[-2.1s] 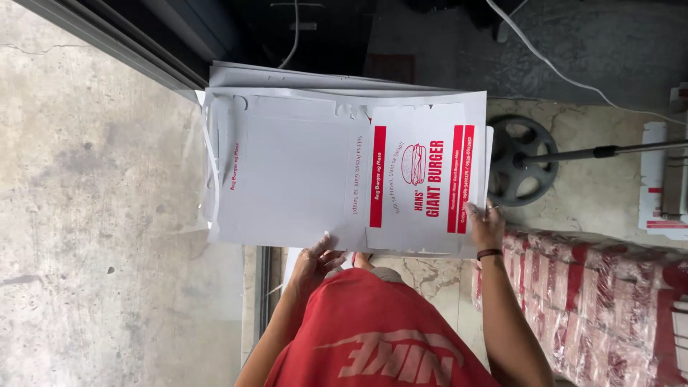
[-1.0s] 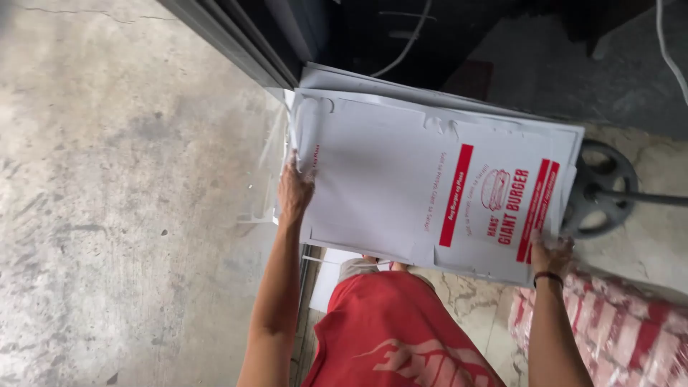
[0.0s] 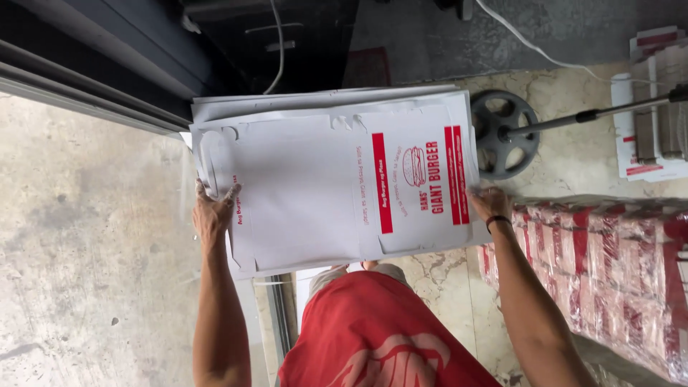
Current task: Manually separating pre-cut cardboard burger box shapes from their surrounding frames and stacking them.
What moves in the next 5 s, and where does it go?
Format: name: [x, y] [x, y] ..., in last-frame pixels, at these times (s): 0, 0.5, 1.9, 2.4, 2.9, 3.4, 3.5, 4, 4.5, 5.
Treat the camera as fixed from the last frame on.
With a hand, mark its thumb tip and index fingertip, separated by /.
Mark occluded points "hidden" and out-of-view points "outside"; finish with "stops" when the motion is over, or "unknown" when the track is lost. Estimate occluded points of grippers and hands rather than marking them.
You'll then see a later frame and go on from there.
bunch of white printed burger box sheets: [337, 185] [336, 179] [352, 235] [467, 185] [451, 236] [367, 183] [343, 174] [338, 176] [347, 181] [344, 185]
left hand: [233, 182]/[200, 181] [325, 132]/[319, 99] [362, 187]/[340, 176] [358, 232]/[348, 217] [409, 291]/[397, 273] [375, 263]/[379, 251] [365, 249]/[363, 240] [328, 252]/[344, 256] [247, 255]/[225, 270] [266, 243]/[217, 260]
right hand: [467, 193]/[475, 193] [477, 246]/[475, 254] [397, 300]/[412, 276] [512, 240]/[513, 232] [480, 206]/[474, 176] [308, 137]/[303, 111] [294, 123]/[285, 92] [374, 240]/[372, 204] [372, 251]/[364, 219] [371, 251]/[361, 219]

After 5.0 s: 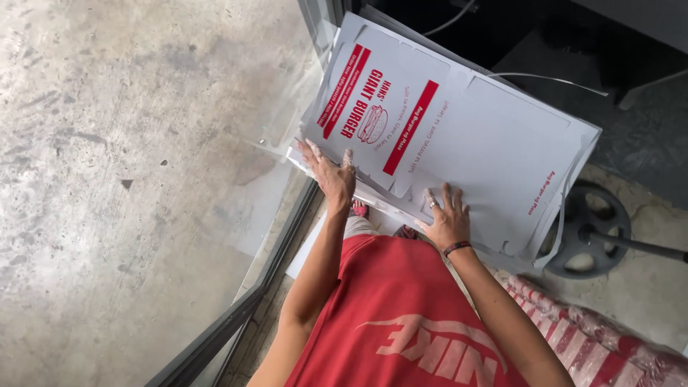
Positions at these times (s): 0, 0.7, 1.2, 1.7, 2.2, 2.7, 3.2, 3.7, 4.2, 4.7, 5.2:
bunch of white printed burger box sheets: [441, 145] [435, 147] [436, 146] [435, 142] [426, 137] [427, 131] [433, 130] [429, 138] [430, 157] [430, 144] [423, 138]
left hand: [349, 147]/[305, 133] [345, 137]/[327, 127] [338, 146]/[310, 149] [329, 147]/[314, 153] [332, 147]/[300, 124] [351, 147]/[325, 120] [329, 119]/[304, 100] [330, 112]/[304, 98] [314, 128]/[298, 120] [322, 102]/[303, 95] [327, 111]/[302, 98]
right hand: [417, 223]/[428, 191] [421, 223]/[431, 190] [423, 224]/[432, 191] [422, 224]/[433, 192] [419, 218]/[435, 189] [424, 219]/[442, 194] [503, 208]/[528, 203] [516, 235]/[538, 246] [534, 236]/[539, 255] [529, 232]/[532, 243] [525, 226]/[525, 245]

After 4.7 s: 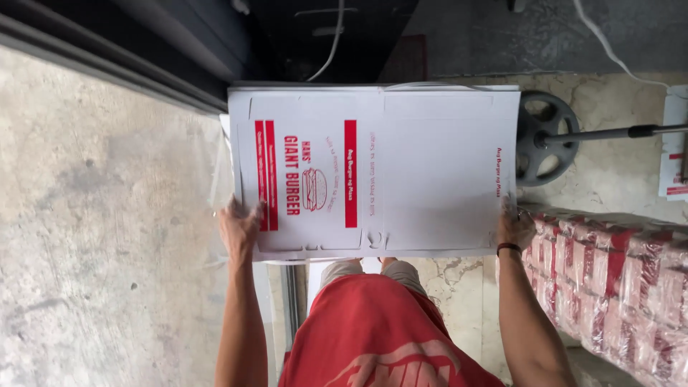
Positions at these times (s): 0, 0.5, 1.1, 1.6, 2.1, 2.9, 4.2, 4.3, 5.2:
bunch of white printed burger box sheets: [376, 174] [367, 171] [371, 172] [379, 169] [390, 210] [409, 215] [415, 212] [416, 207] [437, 213]
left hand: [255, 198]/[232, 198] [265, 203]/[233, 199] [261, 203]/[246, 221] [260, 202]/[249, 210] [278, 203]/[243, 197] [288, 242]/[268, 240] [438, 157]/[418, 128] [441, 156]/[423, 129] [490, 172]/[451, 142]
right hand: [502, 200]/[509, 206] [496, 198]/[504, 209] [494, 200]/[500, 211] [508, 203]/[504, 207] [494, 267]/[492, 270] [521, 239]/[517, 246] [458, 275]/[445, 273] [453, 274]/[441, 273] [459, 281]/[437, 270]

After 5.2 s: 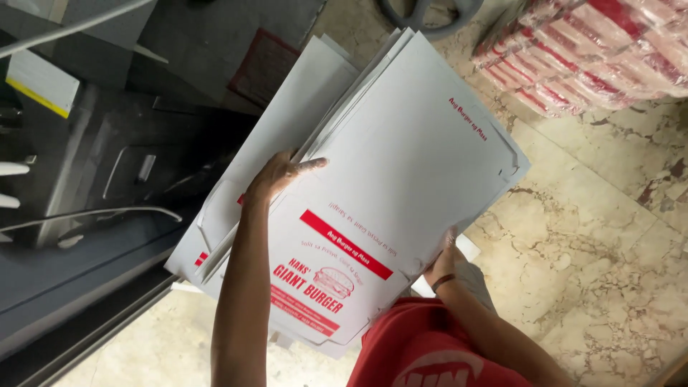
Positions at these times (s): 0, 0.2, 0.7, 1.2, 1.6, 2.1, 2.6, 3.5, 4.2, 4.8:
bunch of white printed burger box sheets: [365, 204] [365, 209] [405, 226] [551, 243] [634, 263] outside outside outside outside hidden
left hand: [331, 160]/[300, 153] [335, 160]/[301, 160] [393, 245]/[340, 221] [617, 384]/[502, 308] outside/[635, 313] outside outside outside unknown
right hand: [457, 221]/[442, 220] [456, 227]/[448, 232] [523, 245]/[506, 231] outside/[623, 275] outside outside outside outside unknown

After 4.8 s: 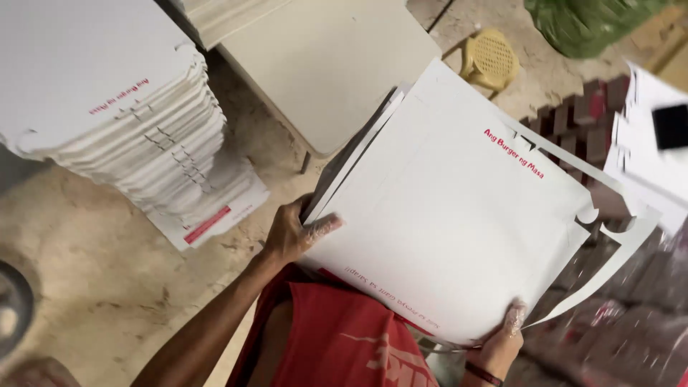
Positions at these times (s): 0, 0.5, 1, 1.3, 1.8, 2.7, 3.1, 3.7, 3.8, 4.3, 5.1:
bunch of white printed burger box sheets: [435, 226] [653, 311] [500, 256] [483, 257] [449, 255] [491, 235] [497, 229] [497, 229] [497, 229] [491, 217] [468, 227]
left hand: [341, 223]/[331, 216] [537, 331]/[520, 316] [498, 340]/[505, 341] [489, 326]/[493, 326] [500, 344]/[473, 332] [523, 359]/[509, 340] [497, 345]/[477, 335] [556, 321]/[532, 297] [560, 327]/[542, 314] [442, 352]/[421, 351] [449, 327]/[429, 329]
right hand: [521, 305]/[509, 298] outside [556, 210]/[569, 207] [512, 213]/[516, 204] [635, 249]/[616, 257] [654, 244]/[614, 221] [617, 191]/[619, 193] [654, 283]/[639, 281] outside/[674, 274] [628, 231]/[628, 222] [621, 215]/[621, 213]

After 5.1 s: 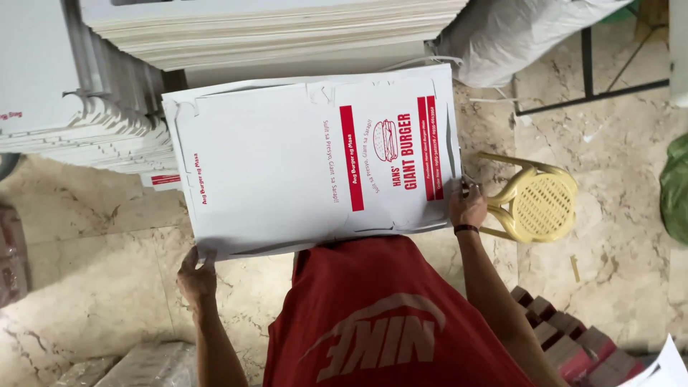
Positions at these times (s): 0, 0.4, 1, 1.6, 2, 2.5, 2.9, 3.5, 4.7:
bunch of white printed burger box sheets: [317, 161] [317, 167] [320, 167] [323, 163] [314, 163] [345, 157] [344, 160] [347, 157] [341, 167]
left hand: [213, 252]/[196, 249] [212, 239]/[199, 232] [208, 243]/[195, 237] [211, 241]/[197, 234] [209, 240]/[193, 232] [212, 237]/[201, 229] [212, 238]/[202, 230] [205, 147]/[177, 119] [197, 102]/[196, 99]
right hand: [458, 182]/[463, 181] [457, 191]/[471, 198] [462, 207]/[475, 207] [471, 213]/[483, 209] [458, 199]/[465, 203] [451, 194]/[466, 199] [453, 195]/[468, 200] [462, 195]/[477, 196] [468, 197]/[471, 197]

